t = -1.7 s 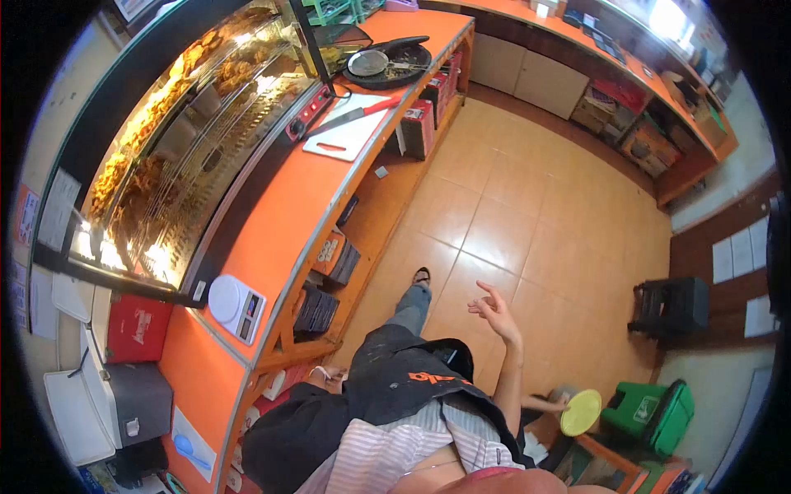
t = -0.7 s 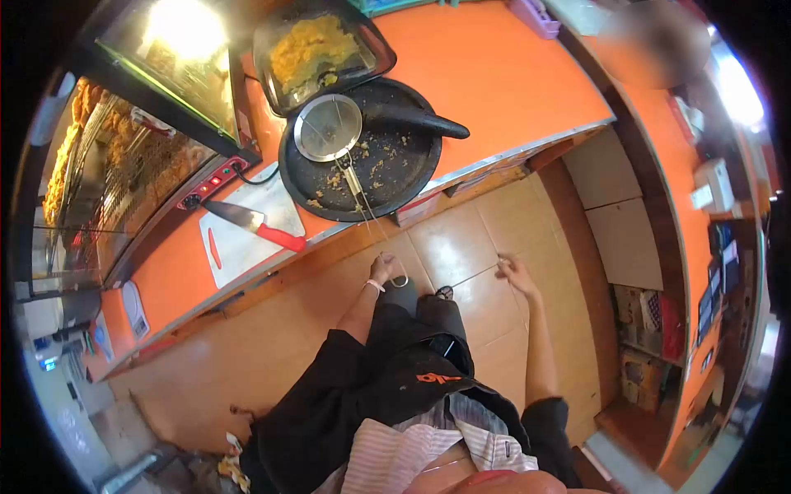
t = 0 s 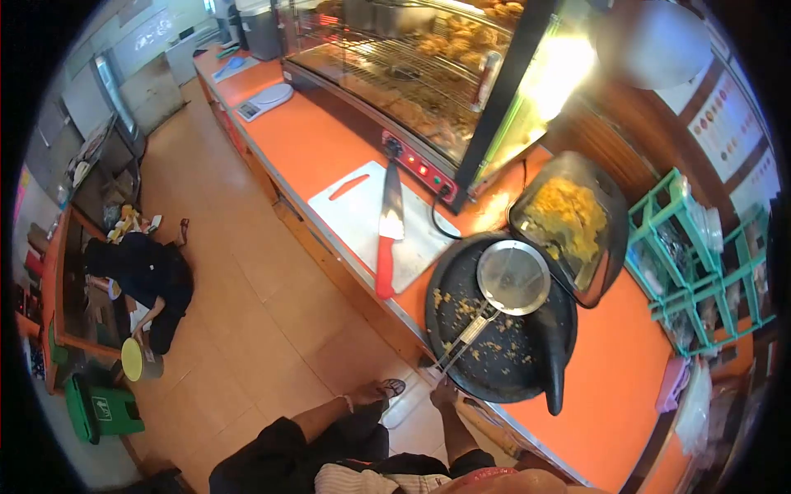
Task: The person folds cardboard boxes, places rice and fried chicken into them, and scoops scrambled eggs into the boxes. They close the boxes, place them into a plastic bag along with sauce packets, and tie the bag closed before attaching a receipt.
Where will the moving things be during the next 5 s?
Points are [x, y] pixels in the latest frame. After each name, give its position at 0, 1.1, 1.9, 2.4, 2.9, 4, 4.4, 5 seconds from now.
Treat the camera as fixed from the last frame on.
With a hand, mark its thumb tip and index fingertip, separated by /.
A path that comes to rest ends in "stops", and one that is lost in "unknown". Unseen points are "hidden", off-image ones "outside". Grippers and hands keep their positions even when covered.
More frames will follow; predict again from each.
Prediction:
red cardboard meal box: hidden hidden hidden hidden hidden [174, 232] [143, 145] [171, 83]
red cardboard meal box: hidden hidden hidden hidden hidden [204, 235] [165, 147] [186, 86]
left hand: [389, 401]/[388, 395] [430, 372]/[430, 367] [430, 375]/[428, 356] [432, 381]/[428, 360] [442, 379]/[441, 359] [181, 254]/[176, 231] [145, 160]/[139, 149] [170, 100]/[167, 95]
right hand: [429, 391]/[443, 372] [440, 377]/[444, 368] [431, 378]/[431, 374] [435, 384]/[434, 382] [442, 378]/[441, 375] [173, 265]/[182, 263] [154, 170]/[156, 178] [173, 97]/[176, 101]

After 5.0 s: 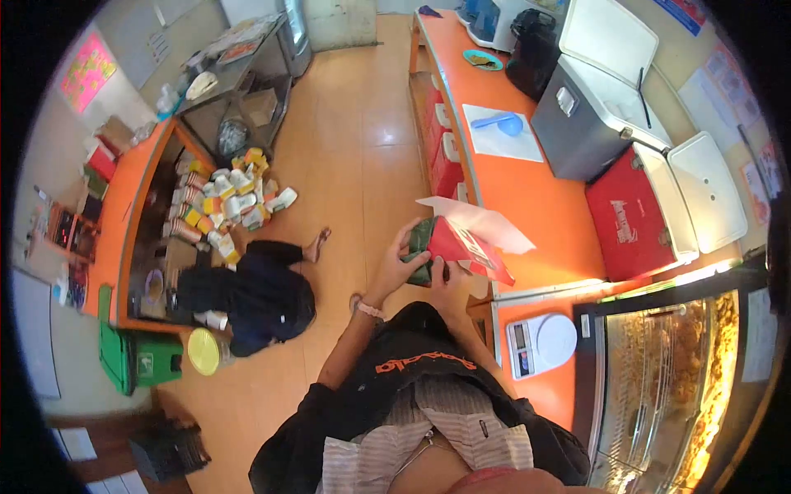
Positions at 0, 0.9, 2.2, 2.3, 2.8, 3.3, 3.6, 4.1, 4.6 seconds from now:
red cardboard meal box: [455, 247] [526, 183] [525, 192] stops
red cardboard meal box: [473, 251] [555, 261] stops
paper-wrapped rice ball: hidden hidden hidden hidden [614, 118] [635, 126] [654, 108] [584, 119] [524, 184]
left hand: [428, 256]/[420, 220] [497, 163]/[500, 162] [547, 109]/[550, 118] [580, 77]/[590, 81] [608, 116]/[619, 119] [626, 131]/[641, 127] [652, 103]/[667, 110] [668, 105]/[682, 121] [634, 141]/[647, 136]
right hand: [438, 259]/[439, 268] [538, 226]/[539, 236] [521, 226]/[529, 243] [521, 228]/[526, 250] [498, 207]/[488, 230] [518, 166]/[523, 188] [567, 97]/[586, 114] [592, 120]/[597, 135] [534, 190]/[526, 201]

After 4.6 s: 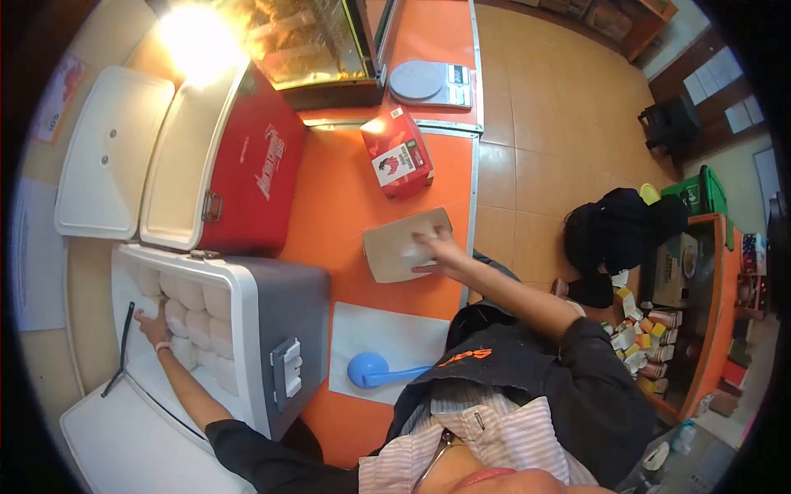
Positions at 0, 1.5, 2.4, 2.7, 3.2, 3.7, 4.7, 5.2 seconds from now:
red cardboard meal box: [405, 245] [405, 245] [405, 245] [405, 245] [405, 245] [405, 245] [446, 27] [424, 5]
red cardboard meal box: [397, 153] [392, 160] [389, 180] [354, 180] [382, 180] [385, 189] [530, 49] [461, 27]
paper-wrapped rice ball: [418, 251] hidden hidden hidden hidden hidden hidden [423, 28]
paper-wrapped rice ball: [148, 308] [464, 101] [409, 126] [395, 131] [375, 202] hidden hidden [465, 13]
left hand: [163, 304]/[140, 304] [414, 157]/[372, 122] [390, 172]/[373, 135] [337, 174]/[336, 157] [362, 165]/[360, 152] [365, 301]/[350, 297] [424, 56]/[416, 58] [414, 46]/[404, 48]
right hand: [415, 232]/[419, 229] [469, 116]/[461, 94] [416, 135]/[411, 115] [400, 149]/[395, 125] [373, 214]/[374, 202] [405, 154]/[405, 143] [543, 37]/[538, 35] outside

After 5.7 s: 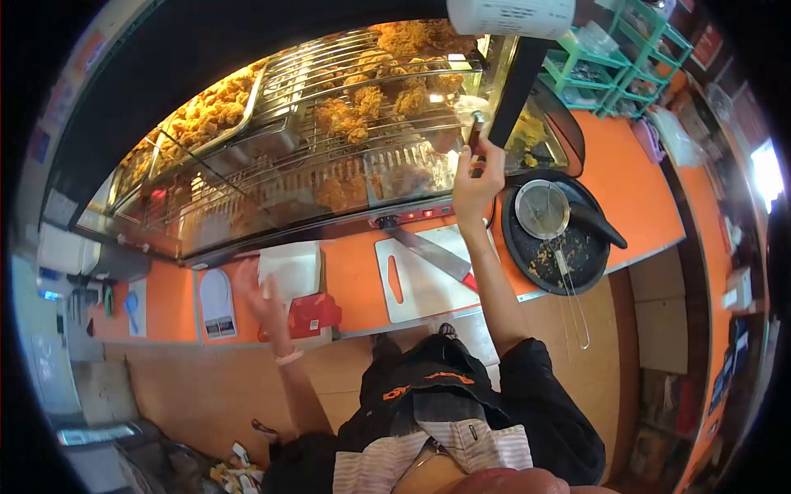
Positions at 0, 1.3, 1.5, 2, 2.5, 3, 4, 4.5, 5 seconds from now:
sliding glass door of food warmer: [389, 130] [264, 177] stops
left hand: [269, 276]/[247, 263] [532, 246]/[542, 228] [500, 241]/[516, 224] [488, 284]/[482, 275] [365, 404]/[360, 402] [343, 481]/[334, 480] [439, 437]/[435, 439] [459, 325]/[445, 309] [468, 283]/[458, 266]
right hand: [468, 152]/[476, 142] [543, 236]/[549, 231] [538, 235]/[549, 233] [486, 267]/[469, 255] [378, 316]/[351, 302] [318, 402]/[293, 394] [475, 366]/[446, 318] [380, 154]/[441, 100] [343, 188]/[358, 123]

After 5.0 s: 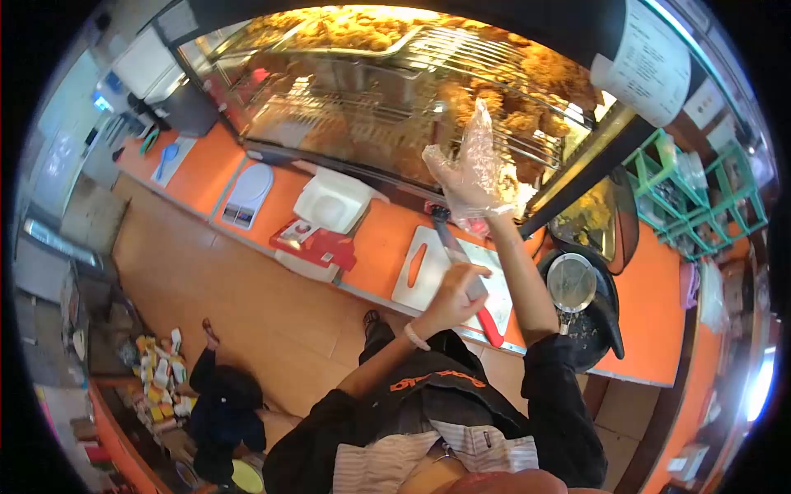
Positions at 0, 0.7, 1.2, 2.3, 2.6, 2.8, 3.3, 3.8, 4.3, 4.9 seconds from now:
red cardboard meal box: [334, 201] [334, 201] [334, 201] [334, 201] [334, 201] [334, 201] [334, 201] [334, 201] [338, 199] [495, 261]
red cardboard meal box: [314, 249] [314, 249] [314, 249] [314, 249] [314, 249] [314, 249] [319, 250] [313, 247] [323, 254] [418, 357]
paper-wrapped rice ball: [328, 212] [328, 212] [328, 212] [328, 212] [328, 212] [328, 212] [328, 212] [328, 212] [333, 212] [468, 263]
fried chicken piece: hidden hidden [452, 93] [348, 202] [354, 210] [354, 210] [354, 210] [354, 210] [355, 209] [503, 274]
fried chicken piece: hidden hidden hidden hidden hidden [544, 140] [320, 267] [319, 250] hidden hidden
left hand: [485, 295]/[486, 275] [386, 263]/[386, 246] [328, 266]/[326, 245] [309, 209]/[313, 200] [313, 213]/[316, 202] [311, 212]/[310, 199] [289, 261]/[303, 228] [289, 218]/[280, 202] [292, 245]/[295, 236] [383, 342]/[386, 321]
right hand: [438, 150]/[478, 110] [499, 113]/[536, 114] [425, 103]/[438, 83] [344, 200]/[354, 192] [497, 122]/[536, 131] [541, 156]/[551, 145] [324, 278]/[330, 264] [329, 255]/[347, 257] [369, 217]/[375, 212] [534, 293]/[532, 280]

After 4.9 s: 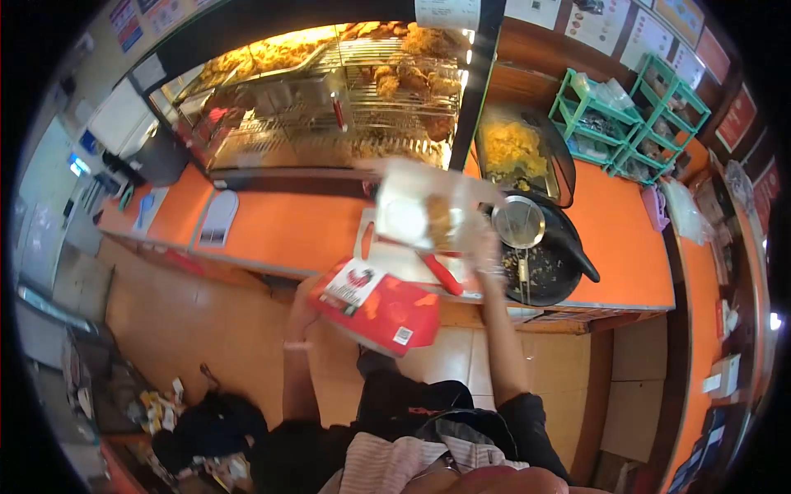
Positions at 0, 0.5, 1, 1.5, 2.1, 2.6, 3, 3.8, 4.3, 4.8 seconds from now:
red cardboard meal box: [424, 206] [655, 284] [641, 276] stops
red cardboard meal box: [374, 306] [569, 223] [610, 219] [616, 233] [616, 233] [623, 228] [620, 220] [616, 219] [619, 217] [625, 223]
paper-wrapped rice ball: [405, 220] [638, 284] [624, 291] [624, 291] [624, 291] [624, 291] [624, 291] [624, 291] [624, 291] hidden
paper-wrapped rice ball: hidden hidden [603, 215] [603, 231] stops
fried chicken piece: [440, 221] [652, 301] [639, 288] stops
fried chicken piece: hidden [578, 252] [619, 226] [615, 236] stops
black stone pestle: [573, 251] [573, 251] [573, 251] [573, 251] [581, 263] [626, 281] [638, 240] [637, 225] [633, 227] [615, 233]
left hand: [337, 292]/[338, 276] [540, 205]/[545, 189] [596, 207]/[591, 207] [601, 228]/[596, 212] [590, 241]/[582, 224] [615, 227]/[626, 212] [623, 195]/[623, 195] [618, 194]/[616, 192] [616, 193]/[613, 193] [596, 178]/[594, 163]
right hand: [471, 227]/[468, 218] [660, 307]/[658, 302] [654, 282]/[652, 280] [652, 252]/[649, 253] [563, 244]/[558, 222] [633, 268]/[634, 249] [637, 233]/[635, 216] [644, 221]/[635, 211] [638, 227]/[627, 216] [621, 224]/[620, 200]

